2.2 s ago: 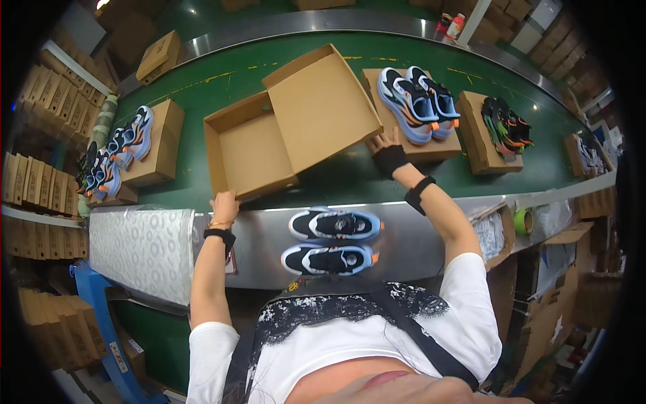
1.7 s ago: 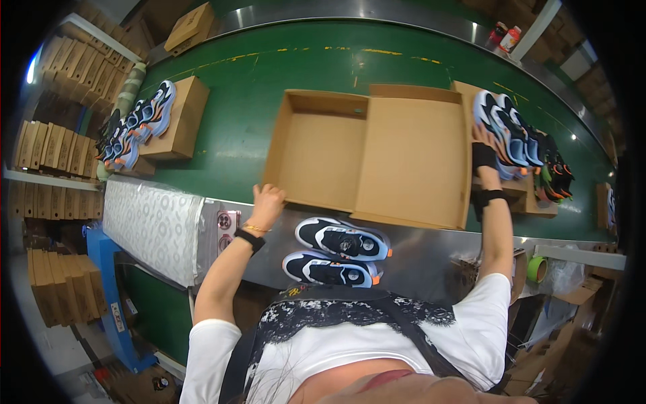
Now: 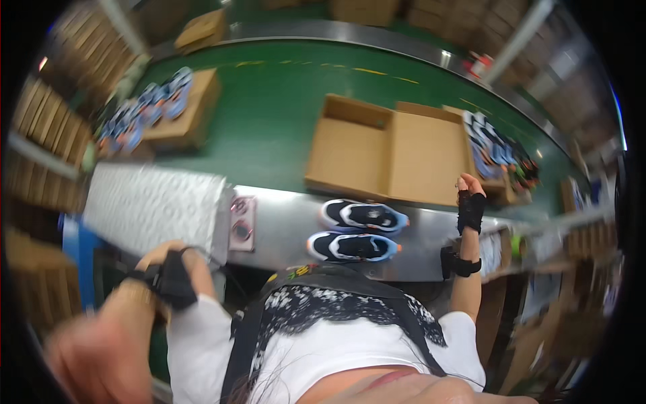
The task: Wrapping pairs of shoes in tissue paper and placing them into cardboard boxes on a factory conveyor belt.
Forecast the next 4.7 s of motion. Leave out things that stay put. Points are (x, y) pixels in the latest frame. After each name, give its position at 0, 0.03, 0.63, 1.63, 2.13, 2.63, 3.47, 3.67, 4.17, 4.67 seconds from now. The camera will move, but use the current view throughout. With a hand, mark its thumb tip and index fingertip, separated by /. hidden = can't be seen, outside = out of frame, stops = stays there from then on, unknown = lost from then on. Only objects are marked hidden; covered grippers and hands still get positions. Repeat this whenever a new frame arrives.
black, white and blue sneaker: (353, 246) (353, 246) (353, 246) (353, 246) (353, 246) (353, 246) (327, 163) hidden hidden hidden
black, white and blue sneaker: (363, 215) (363, 215) (363, 215) (363, 215) (363, 215) (363, 215) (363, 215) (363, 215) (363, 215) (346, 209)
white patterned tissue sheet: (153, 210) (153, 210) (152, 220) (192, 174) (350, 153) (376, 149) (395, 136) (358, 132) (350, 142) (350, 142)
right hand: (458, 179)/(459, 174) (446, 172)/(446, 168) (338, 195)/(330, 178) (294, 225)/(285, 185) (480, 168)/(486, 175) (457, 220)/(474, 212) (332, 173)/(335, 162) (320, 189)/(322, 175) (430, 221)/(431, 219) (393, 190)/(370, 210)

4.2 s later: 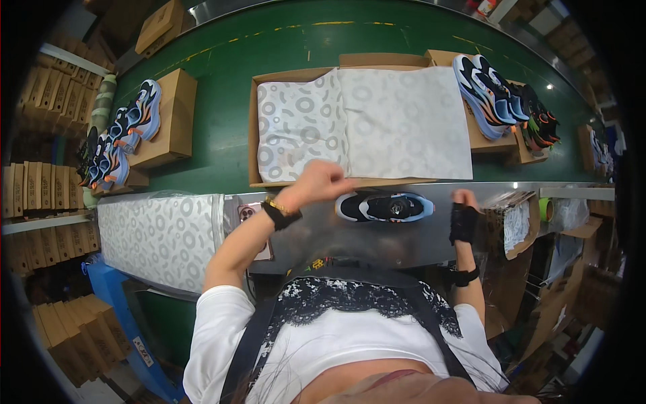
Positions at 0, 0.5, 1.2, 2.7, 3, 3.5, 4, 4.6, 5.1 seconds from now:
brown cardboard shoe box: (348, 123) (348, 123) (348, 123) (150, 253) (183, 320) (183, 320) hidden hidden hidden
brown cardboard shoe box: (479, 116) (479, 116) (479, 116) (479, 116) (479, 116) (479, 116) (479, 116) (429, 99) (407, 114)
black, white and blue sneaker: (385, 208) (357, 191) (317, 125) hidden hidden hidden hidden hidden hidden
black, white and blue sneaker: (480, 96) (480, 96) (480, 96) (480, 96) (469, 96) (423, 187) (339, 240) (347, 241) (347, 241)
black, white and blue sneaker: (502, 91) (502, 91) (502, 91) (502, 91) (495, 87) (458, 155) (348, 208) stops
left hand: (350, 186)/(337, 183) (336, 221)/(328, 191) (323, 125)/(329, 139) (162, 300)/(169, 274) (174, 285)/(187, 271) (265, 187)/(266, 175) (352, 191)/(348, 184) (391, 178)/(388, 145) (328, 170)/(323, 164)
right hand: (450, 192)/(452, 188) (407, 169)/(383, 191) (370, 194)/(366, 192) (469, 134)/(477, 116) (472, 113)/(484, 96) (439, 154)/(445, 137) (365, 240)/(367, 221) (416, 129)/(411, 118) (498, 201)/(501, 207)

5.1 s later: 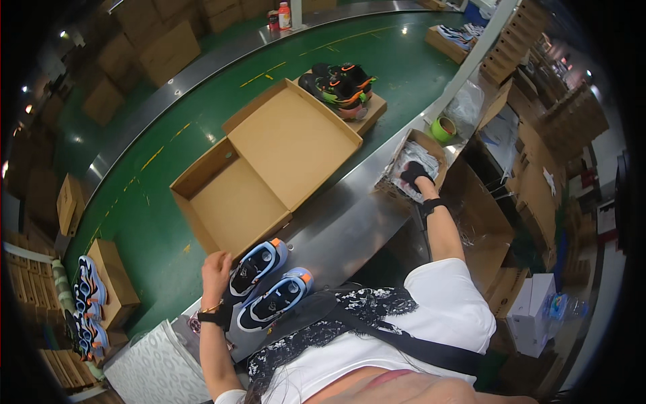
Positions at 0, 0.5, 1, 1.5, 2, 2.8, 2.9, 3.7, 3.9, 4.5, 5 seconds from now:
black, white and blue sneaker: (254, 271) (254, 271) (254, 271) (254, 271) (254, 271) (254, 271) (254, 271) (254, 271) (254, 271) (261, 274) (202, 222)
white patterned tissue sheet: (156, 369) (154, 358) (153, 370) (144, 384) (120, 337) (236, 184) (240, 183) (188, 212) (210, 204) (197, 208) (197, 208)
small white desiccant packet: hidden hidden (277, 158) (207, 229) hidden hidden hidden hidden hidden hidden hidden
left hand: (230, 258)/(226, 256) (164, 350)/(155, 352) (174, 358)/(167, 356) (159, 371)/(163, 372) (157, 236)/(151, 228) (184, 251)/(194, 247) (185, 252)/(194, 247) (205, 237)/(205, 234) (214, 230)/(219, 227) (272, 298)/(241, 273) (204, 252)/(195, 244)
right hand: (398, 167)/(407, 168) (410, 169)/(410, 169) (285, 152)/(283, 154) (243, 214)/(243, 209) (195, 239)/(194, 213) (336, 209)/(332, 200) (324, 245)/(321, 239) (220, 263)/(218, 257) (258, 213)/(251, 189) (283, 270)/(279, 265) (231, 221)/(219, 210)

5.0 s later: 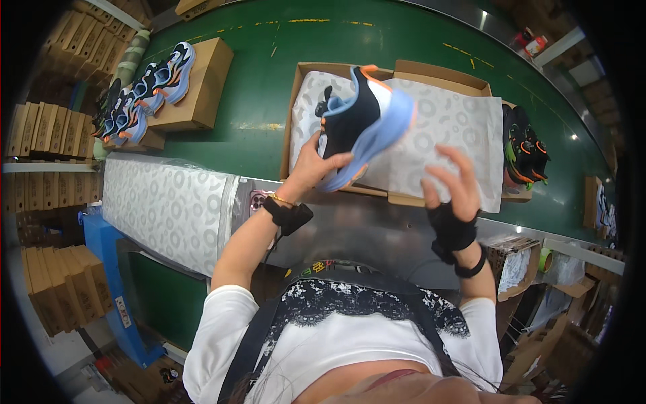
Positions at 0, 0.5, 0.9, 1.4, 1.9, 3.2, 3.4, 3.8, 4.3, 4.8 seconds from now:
brown cardboard shoe box: (389, 133) (399, 131) (343, 122) (338, 121) (146, 256) hidden hidden hidden hidden hidden
brown cardboard shoe box: (515, 187) (515, 187) (515, 187) (515, 187) (515, 187) (430, 148) (435, 154) (413, 141) stops
black and green sneaker: (516, 149) (516, 149) (516, 149) (516, 149) (498, 136) (350, 252) stops
black and green sneaker: (534, 149) (534, 149) (534, 149) (534, 149) (524, 141) (356, 225) stops
white patterned tissue sheet: (165, 209) (165, 209) (165, 209) (165, 209) (165, 209) (165, 209) (165, 209) (165, 209) (161, 203) (156, 226)
small white desiccant packet: hidden hidden hidden hidden hidden hidden hidden hidden (482, 171) (325, 155)
left hand: (351, 157)/(337, 136) (373, 140)/(366, 153) (300, 138)/(297, 143) (271, 145)/(290, 143) (163, 300)/(172, 279) (414, 210)/(417, 180) (372, 195)/(362, 185) (320, 182)/(317, 175) (193, 207)/(181, 200) (150, 203)/(161, 191)
right hand: (427, 181)/(434, 168) (413, 187)/(406, 189) (396, 180)/(385, 159) (406, 173)/(399, 145) (506, 169)/(519, 152) (469, 185)/(469, 171) (531, 216)/(535, 209) (506, 246)/(508, 246) (474, 177)/(474, 174) (343, 199)/(338, 172)

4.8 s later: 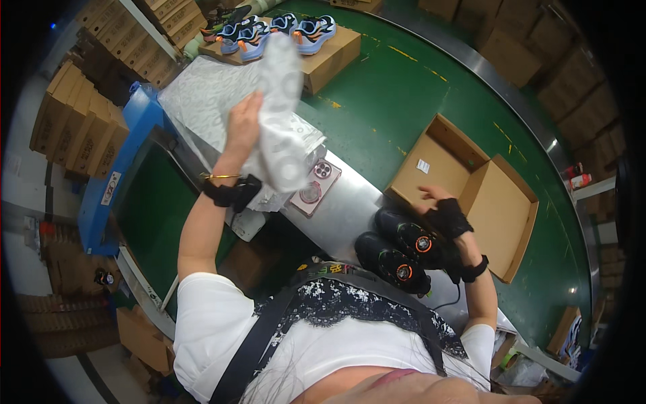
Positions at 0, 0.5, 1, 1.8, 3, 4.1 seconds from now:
black and green sneaker: (392, 264) (392, 264) (392, 264) (392, 264) (392, 264) (454, 244)
white patterned tissue sheet: (252, 116) (357, 147) (440, 158) (463, 184) (464, 169) (499, 173)
loose white patterned tissue sheets: hidden hidden (456, 163) (484, 151) (274, 99) (369, 103)
left hand: (260, 95)/(271, 99) (415, 155)/(407, 130) (466, 147)/(470, 143) (475, 193)/(484, 183) (254, 132)/(252, 113) (423, 104)/(424, 144)
right hand: (419, 208)/(423, 185) (428, 177)/(419, 179) (493, 187)/(493, 189) (504, 181)/(486, 177) (537, 294)/(549, 291) (455, 288)/(465, 270)

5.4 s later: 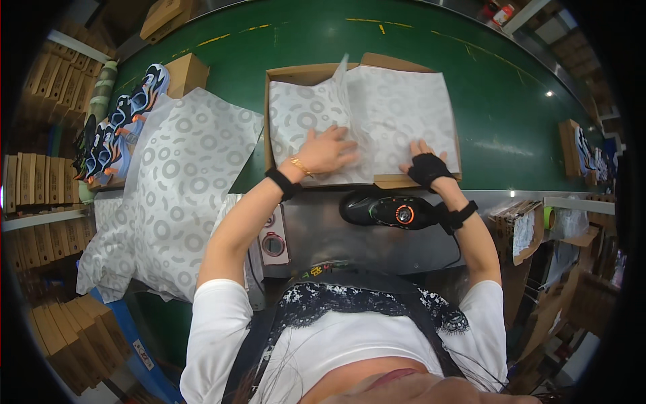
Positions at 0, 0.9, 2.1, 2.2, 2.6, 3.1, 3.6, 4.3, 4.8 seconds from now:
brown cardboard shoe box: (361, 121) (361, 121) (327, 124) (328, 125) (339, 122) (179, 226) (192, 377) (192, 377) hidden
black and green sneaker: (389, 210) (347, 163) hidden hidden hidden hidden hidden hidden hidden
white patterned tissue sheet: (363, 123) (320, 114) hidden hidden hidden hidden hidden hidden hidden
loose white patterned tissue sheets: (182, 187) (182, 187) (182, 187) (182, 187) (182, 187) (182, 187) (182, 187) (91, 279) (116, 229)
left hand: (351, 148)/(353, 142) (330, 207)/(326, 169) (289, 142)/(289, 144) (289, 145)/(295, 150) (298, 140)/(312, 137) (168, 316)/(171, 300) (177, 347)/(189, 322) (125, 318)/(123, 317) (153, 253)/(145, 242)
right hand: (403, 168)/(414, 145) (370, 178)/(372, 161) (388, 167)/(372, 146) (388, 169)/(371, 146) (400, 156)/(384, 138) (363, 132)/(362, 105) (245, 206)/(210, 184) (157, 169)/(131, 150) (160, 158)/(159, 158)

